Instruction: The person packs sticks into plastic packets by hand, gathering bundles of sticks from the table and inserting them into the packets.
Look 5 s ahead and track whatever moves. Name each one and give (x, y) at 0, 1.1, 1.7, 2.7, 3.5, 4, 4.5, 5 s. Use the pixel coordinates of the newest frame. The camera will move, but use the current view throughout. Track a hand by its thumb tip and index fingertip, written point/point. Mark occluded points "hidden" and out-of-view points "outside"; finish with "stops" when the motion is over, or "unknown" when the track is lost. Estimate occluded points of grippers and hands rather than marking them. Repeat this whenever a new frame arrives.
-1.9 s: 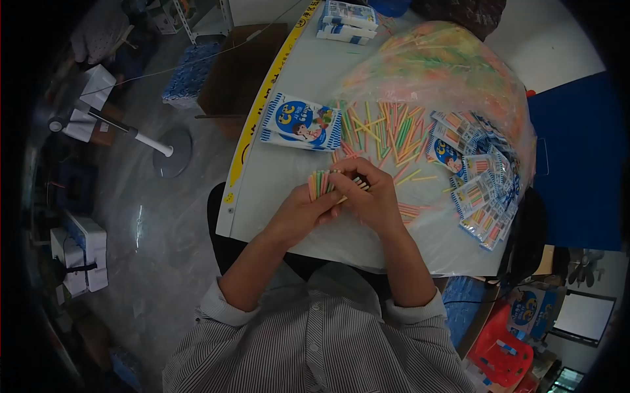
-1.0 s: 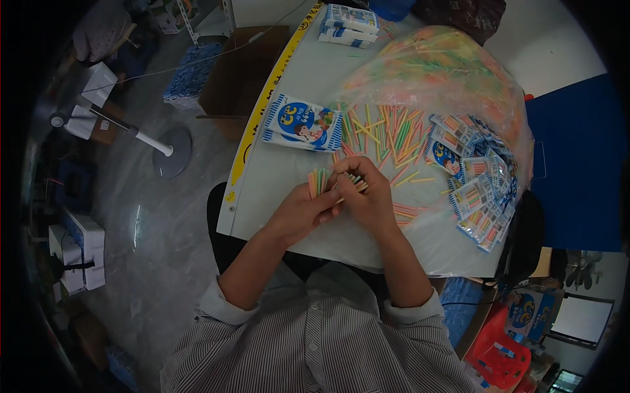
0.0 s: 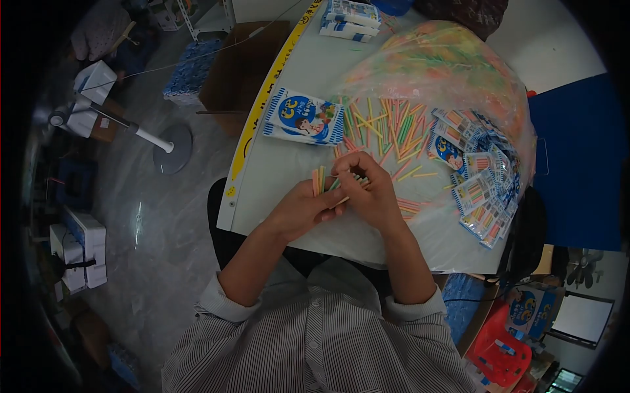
bundle of colorful sticks: (337, 181) (343, 185) (420, 169) (397, 170) (379, 173) (414, 170) (381, 194) (348, 224)
blue and white plastic packet: (304, 116) (304, 116) (311, 114) (318, 119) (317, 124) (340, 162) (332, 163) (318, 165)
left hand: (342, 185)/(346, 195) (347, 200)/(353, 201) (307, 133)/(312, 110) (297, 127)/(300, 125) (290, 124)/(291, 114) (329, 170)/(324, 161) (336, 198)/(317, 172) (305, 201)/(299, 183)
right hand: (340, 174)/(335, 160) (332, 189)/(311, 191) (400, 154)/(395, 156) (377, 160)/(375, 161) (362, 164)/(361, 163) (395, 157)/(392, 154) (346, 186)/(358, 183) (323, 211)/(330, 200)

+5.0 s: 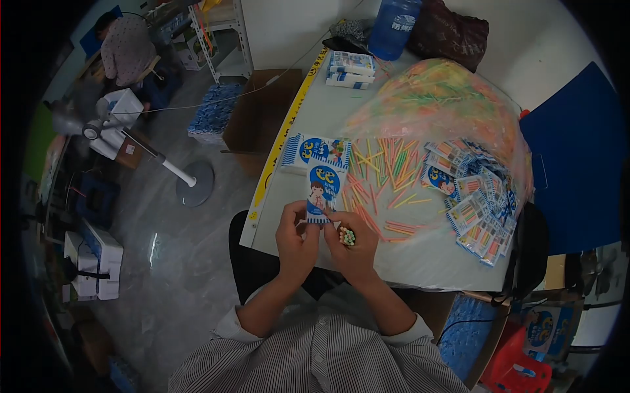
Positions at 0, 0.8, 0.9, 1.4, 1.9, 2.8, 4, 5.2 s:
bundle of colorful sticks: (346, 236) (348, 225) (349, 217) (355, 206) (347, 220) (326, 211) hidden hidden
blue and white plastic packet: (323, 191) (314, 200) (318, 200) (318, 199) (322, 204) (325, 208) (346, 237) (454, 199)
left hand: (313, 219)/(309, 205) (312, 211)/(311, 203) (318, 212)/(316, 205) (319, 212)/(317, 205) (326, 215)/(323, 209) (306, 199)/(300, 204) (350, 252)/(353, 241) (338, 227)/(337, 222)
right hand: (327, 225)/(332, 216) (336, 227)/(349, 212) (336, 227)/(351, 205) (340, 214)/(348, 207) (342, 232)/(360, 216) (326, 230)/(332, 192) (374, 245)/(380, 228) (392, 148)/(397, 139)

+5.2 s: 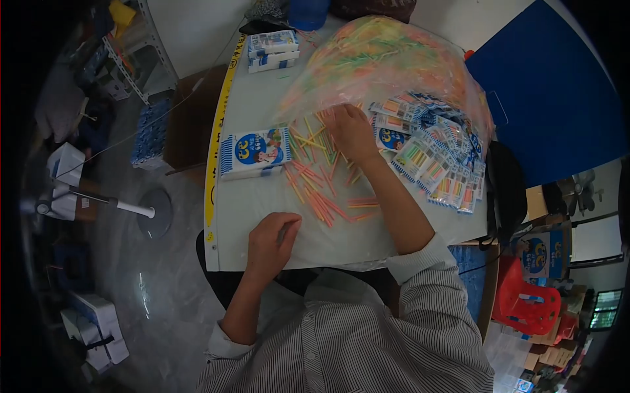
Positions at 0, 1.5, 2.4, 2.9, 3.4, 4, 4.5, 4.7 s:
bundle of colorful sticks: hidden (318, 166) (326, 155) (312, 145) (324, 147) (338, 188) (316, 165) (302, 166)
left hand: (297, 225)/(295, 219) (302, 199)/(298, 197) (327, 165)/(326, 155) (308, 134)/(316, 133) (330, 138)/(333, 131) (346, 182)/(354, 186) (318, 153)/(325, 145) (309, 160)/(318, 154)
right hand: (333, 121)/(336, 110) (342, 160)/(340, 154) (337, 169)/(338, 156) (346, 168)/(351, 149) (350, 155)/(328, 143) (369, 140)/(350, 124) (352, 165)/(324, 157) (349, 165)/(321, 153)

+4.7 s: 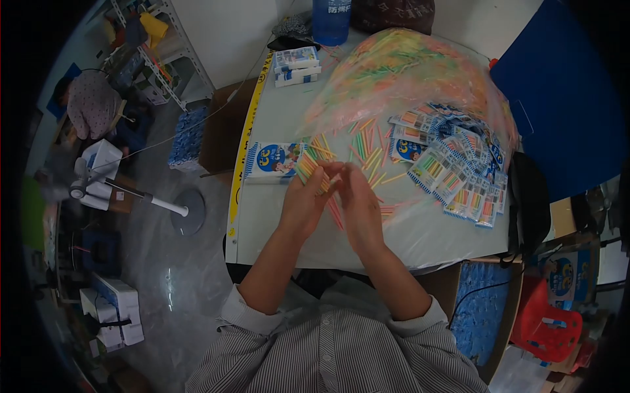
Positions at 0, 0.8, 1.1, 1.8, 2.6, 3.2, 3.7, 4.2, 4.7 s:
bundle of colorful sticks: (313, 172) (286, 202) (318, 219) (290, 197) (291, 202) (295, 200) (299, 200) (304, 201) (306, 202)
left hand: (319, 167)/(329, 161) (290, 197)/(302, 190) (329, 217)/(340, 212) (299, 198)/(312, 201) (302, 202)/(309, 209) (304, 204)/(312, 208) stops
right hand: (354, 172)/(331, 161) (348, 206)/(342, 199) (333, 186)/(323, 167) (304, 190)/(305, 189) (303, 192)/(301, 188) (300, 195)/(298, 189) (297, 199)/(299, 190) (297, 198)/(295, 190) (297, 202)/(294, 198)

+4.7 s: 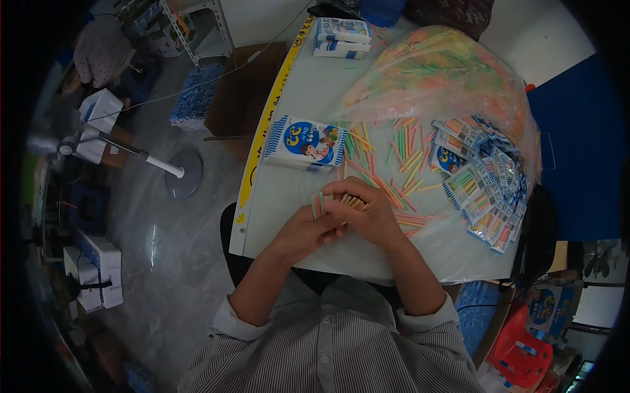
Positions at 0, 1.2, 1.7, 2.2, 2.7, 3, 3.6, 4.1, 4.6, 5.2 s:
bundle of colorful sticks: (343, 202) (333, 218) (423, 208) hidden hidden hidden hidden (386, 221) (387, 211) (325, 229)
blue and white plastic packet: (306, 141) (306, 141) (306, 141) (300, 145) (302, 145) (299, 160) (289, 159) (334, 235) (322, 217) (309, 205)
left hand: (338, 208)/(346, 214) (342, 228)/(348, 237) (325, 175)/(316, 153) (316, 160)/(310, 156) (317, 161)/(311, 133) (309, 181)/(299, 165) (281, 149)/(270, 152) (322, 236)/(318, 224) (295, 197)/(281, 183) (304, 215)/(293, 202)
right hand: (333, 201)/(329, 195) (350, 196)/(321, 195) (412, 197)/(404, 207) (291, 177)/(295, 184) (256, 192)/(260, 194) (228, 196)/(231, 195) (240, 181)/(242, 176) (356, 221)/(361, 228) (355, 210)/(359, 213) (309, 226)/(322, 220)

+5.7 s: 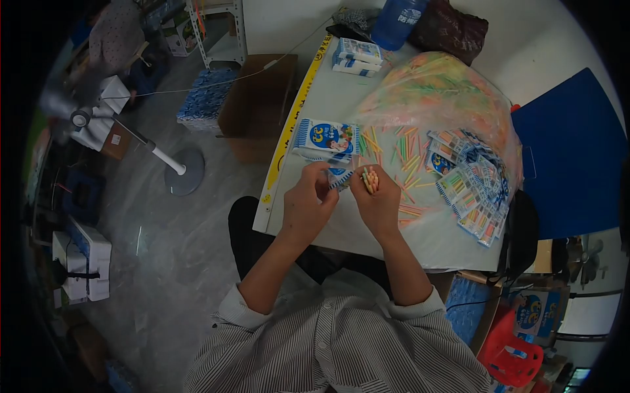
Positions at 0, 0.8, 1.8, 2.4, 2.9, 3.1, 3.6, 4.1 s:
bundle of colorful sticks: (370, 180) (360, 187) (360, 190) (358, 183) hidden hidden hidden hidden
blue and white plastic packet: (340, 173) (340, 173) (356, 198) (355, 197) (363, 179) (377, 187) (388, 213) hidden
left hand: (335, 187)/(328, 174) (346, 182)/(341, 173) (352, 184)/(347, 182) (352, 184)/(348, 182) (346, 182)/(341, 176) (348, 186)/(336, 164) (357, 207)/(360, 196) (359, 199)/(365, 194)
right hand: (354, 175)/(358, 176) (356, 204)/(371, 186) (369, 211)/(367, 173) (358, 196)/(353, 174) (374, 194)/(380, 179) (390, 185)/(390, 179) (370, 208)/(374, 192) (378, 201)/(383, 196)

